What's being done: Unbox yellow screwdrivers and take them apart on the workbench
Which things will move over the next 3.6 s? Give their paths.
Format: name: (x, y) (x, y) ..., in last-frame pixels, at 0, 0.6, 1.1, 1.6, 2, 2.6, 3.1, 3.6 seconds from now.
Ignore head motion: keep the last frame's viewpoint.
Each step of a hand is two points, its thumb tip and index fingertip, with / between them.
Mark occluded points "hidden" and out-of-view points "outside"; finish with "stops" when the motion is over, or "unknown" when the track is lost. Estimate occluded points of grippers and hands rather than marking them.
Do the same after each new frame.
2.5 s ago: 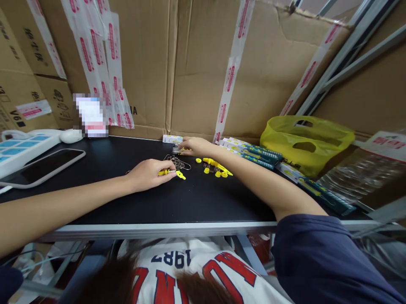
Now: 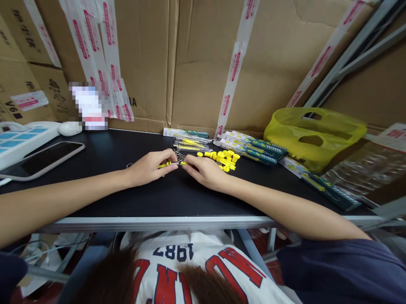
yellow screwdriver: (164, 165) (166, 166) (167, 168) (166, 165) (166, 168) (167, 170) (174, 162) (181, 150)
flat yellow tip cover: (183, 164) (182, 169) (188, 170) (188, 168) (229, 151) hidden hidden hidden
left hand: (178, 166)/(174, 166) (178, 169)/(177, 170) (177, 170)/(178, 170) (176, 169)/(177, 166) (177, 170)/(178, 168) (172, 174)/(180, 169) (175, 160)/(174, 150) (170, 144)/(161, 137)
right hand: (183, 168)/(187, 171) (182, 167)/(186, 177) (180, 174)/(192, 176) (182, 170)/(190, 172) (230, 154)/(232, 155) (231, 154)/(231, 154) (185, 175)/(180, 164) (188, 159)/(188, 158)

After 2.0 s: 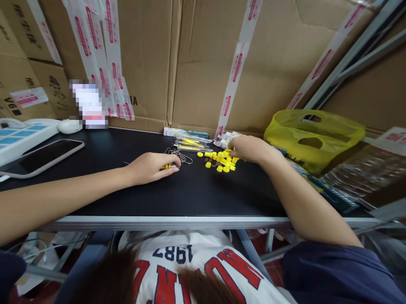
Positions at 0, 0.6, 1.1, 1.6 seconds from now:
yellow screwdriver: (166, 167) (167, 170) (175, 162) (181, 149)
left hand: (177, 170)/(178, 167) (172, 174)/(180, 169) (176, 159)/(175, 149) (171, 143)/(162, 137)
right hand: (230, 154)/(232, 155) (232, 155)/(231, 155) (186, 175)/(181, 163) (188, 159)/(189, 157)

